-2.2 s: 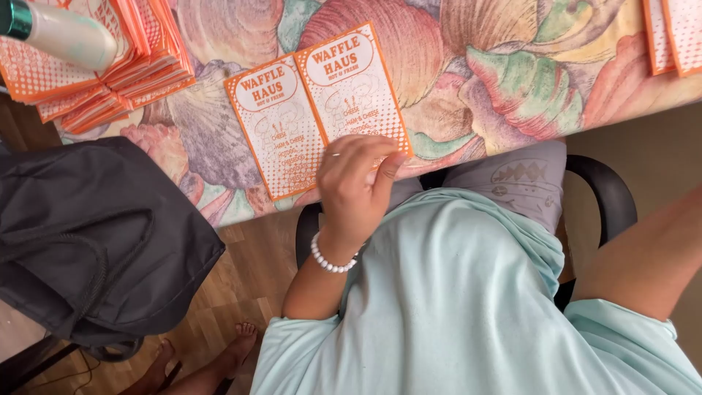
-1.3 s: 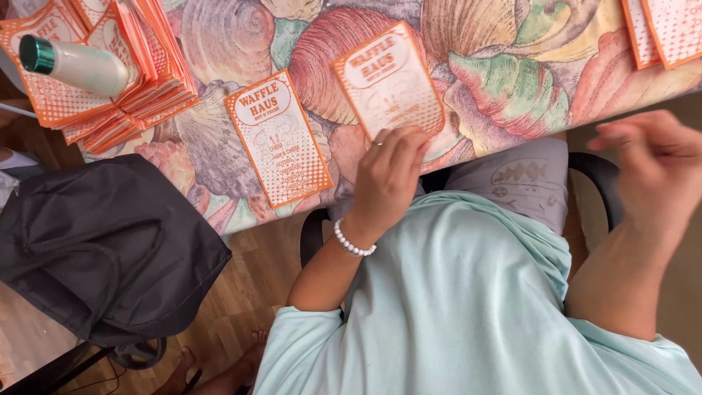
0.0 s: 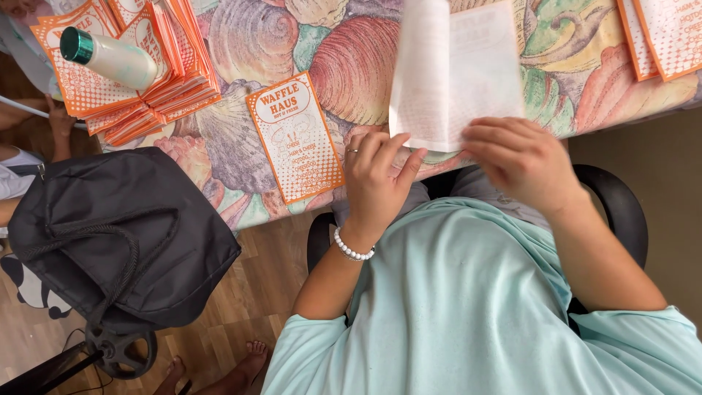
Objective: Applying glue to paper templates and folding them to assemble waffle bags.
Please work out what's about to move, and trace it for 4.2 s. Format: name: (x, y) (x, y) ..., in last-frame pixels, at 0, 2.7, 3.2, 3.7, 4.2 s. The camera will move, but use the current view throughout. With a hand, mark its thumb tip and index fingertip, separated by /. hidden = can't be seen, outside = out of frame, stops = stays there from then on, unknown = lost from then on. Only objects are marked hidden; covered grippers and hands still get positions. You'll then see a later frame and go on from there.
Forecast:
orange and white Waffle Haus paper bag template: (455, 75) (475, 68) stops
white glue bottle with red label and nozzle: hidden hidden hidden (669, 92) (494, 107)
left hand: (424, 149)/(410, 138) (438, 185)/(432, 148) (441, 189)/(428, 147) (436, 188)/(418, 150) (428, 184)/(424, 148)

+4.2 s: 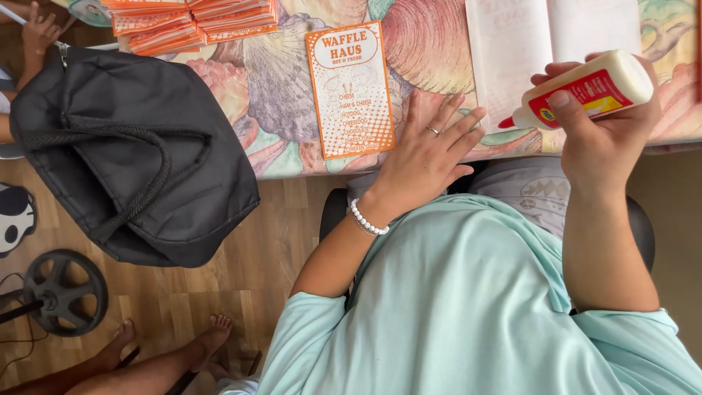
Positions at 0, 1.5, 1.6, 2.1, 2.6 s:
white glue bottle with red label and nozzle: (581, 93) (574, 103) (580, 103) (613, 100) (634, 102)
left hand: (473, 168)/(481, 130) (460, 170)/(486, 135) (460, 172)/(486, 135) stops
right hand: (554, 91)/(598, 64) (552, 90)/(591, 83) (557, 88)/(601, 82) (589, 85)/(613, 79) (624, 81)/(648, 71)

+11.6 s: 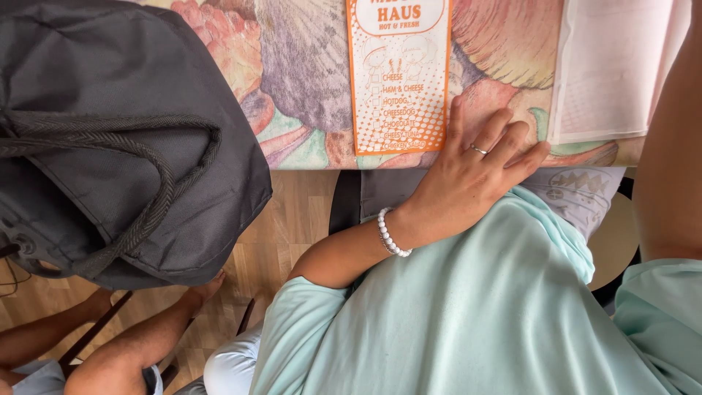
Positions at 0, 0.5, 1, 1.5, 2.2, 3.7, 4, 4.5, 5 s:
orange and white Waffle Haus paper bag template: (625, 60) (625, 60) (630, 12) outside (635, 193) outside outside outside (688, 196)
left hand: (501, 161)/(541, 145) (646, 69)/(685, 31) outside outside outside outside outside outside outside

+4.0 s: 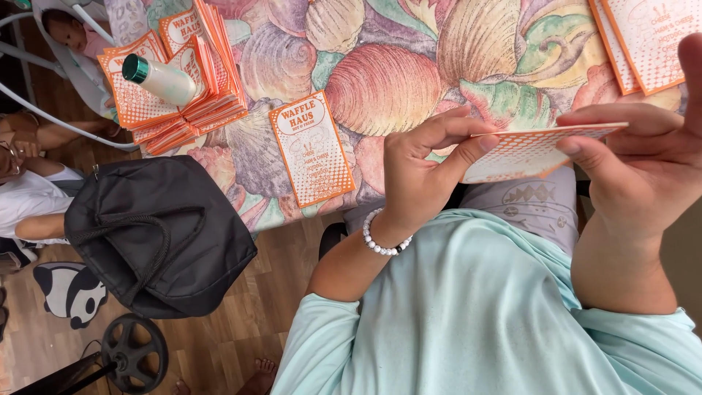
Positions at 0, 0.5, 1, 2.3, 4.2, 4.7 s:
orange and white Waffle Haus paper bag template: (532, 151) (532, 166) (521, 183) (523, 177) (492, 175) (482, 191)
left hand: (491, 137)/(491, 129) (489, 148)/(486, 144) (521, 154)/(516, 146) (484, 148)/(478, 142) (447, 167)/(442, 160) (454, 169)/(450, 161)
right hand: (564, 128)/(682, 51) (573, 128)/(587, 129) (547, 146)/(657, 60) (558, 139)/(571, 138) (516, 188)/(517, 120) (489, 148)/(481, 153)

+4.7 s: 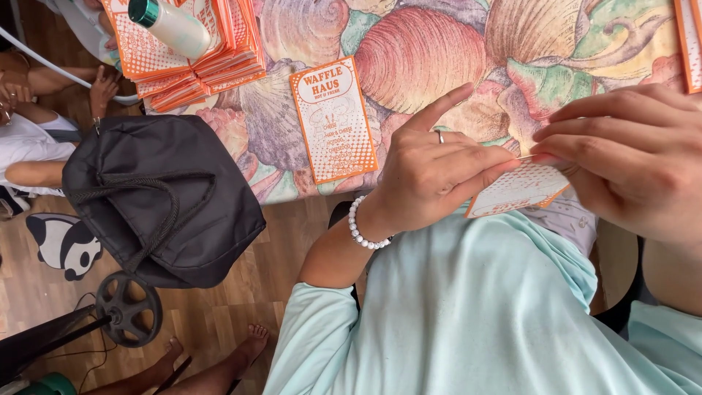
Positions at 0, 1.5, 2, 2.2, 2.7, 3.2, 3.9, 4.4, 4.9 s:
orange and white Waffle Haus paper bag template: (521, 187) (550, 157) (537, 155) (543, 143) (551, 140) (555, 137) (555, 142) (563, 142) (565, 151)
left hand: (512, 163)/(509, 153) (494, 138)/(483, 133) (537, 152)/(531, 128) (495, 135)/(496, 128) (476, 128)/(472, 105) (458, 120)/(454, 108) (461, 128)/(459, 124) (466, 134)/(466, 121) (456, 139)/(455, 134)
right hand: (553, 142)/(538, 147) (621, 100)/(614, 103) (557, 127)/(590, 68) (604, 148)/(644, 57) (620, 112)/(626, 106) (668, 119)/(686, 106) (661, 114)/(676, 101) (676, 115)/(680, 108) (695, 129)/(690, 124)

